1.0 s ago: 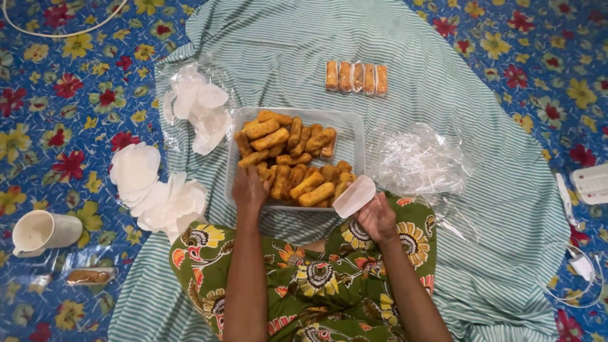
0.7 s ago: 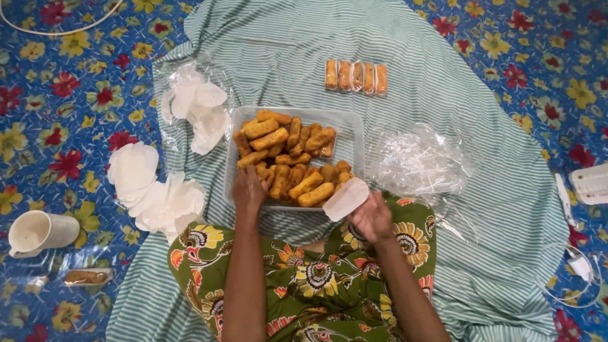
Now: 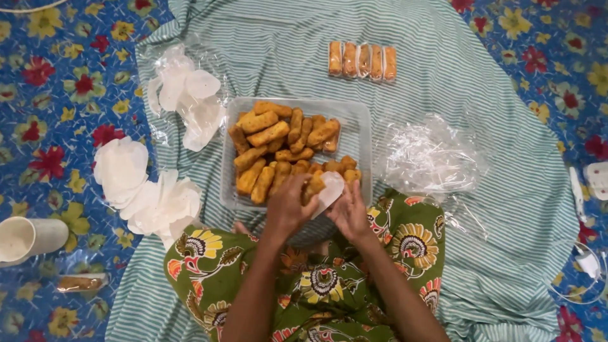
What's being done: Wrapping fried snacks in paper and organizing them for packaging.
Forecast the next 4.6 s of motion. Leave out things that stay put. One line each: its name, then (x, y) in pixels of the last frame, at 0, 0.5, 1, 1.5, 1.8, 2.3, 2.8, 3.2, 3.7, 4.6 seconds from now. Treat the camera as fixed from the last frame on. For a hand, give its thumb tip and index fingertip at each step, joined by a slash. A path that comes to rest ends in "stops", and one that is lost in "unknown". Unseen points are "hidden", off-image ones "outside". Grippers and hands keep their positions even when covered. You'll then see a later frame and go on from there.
white oval paper liner: (329, 191) (329, 182) (329, 189) (339, 192) (338, 189) (331, 179) (282, 179) (282, 174) (284, 176) (279, 173)
golden fried snack stick: (313, 185) (322, 185) (322, 192) (328, 198) (327, 195) (319, 183) (276, 176) (274, 174) stops
left hand: (317, 200)/(309, 179) (323, 198)/(317, 177) (307, 185)/(306, 180) (331, 217)/(324, 192) (326, 209)/(321, 190) (315, 201)/(311, 184) (277, 184)/(273, 171) (269, 188)/(264, 176) (267, 190)/(262, 168) (273, 186)/(263, 164)
right hand: (359, 181)/(333, 172) (354, 178)/(327, 168) (366, 179)/(332, 170) (367, 186)/(340, 178) (363, 186)/(339, 179) (361, 178)/(336, 167) (391, 185)/(362, 172) (423, 191)/(394, 177) (414, 191)/(390, 178) (414, 195)/(391, 182)

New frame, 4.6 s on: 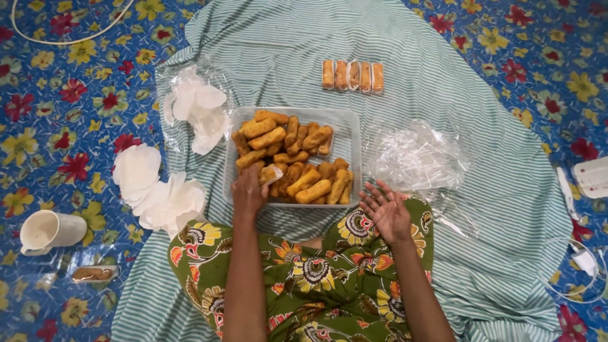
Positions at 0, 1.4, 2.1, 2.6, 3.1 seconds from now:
white oval paper liner: (275, 174) (291, 168) stops
golden fried snack stick: (267, 175) (282, 170) stops
left hand: (269, 186)/(260, 165) (282, 174)/(274, 154) (277, 170)/(273, 156) (283, 169)/(280, 166) (284, 167)/(280, 158)
right hand: (400, 190)/(379, 180) (399, 189)/(381, 175) (443, 184)/(453, 170) (394, 182)/(402, 166) (417, 166)/(418, 165)

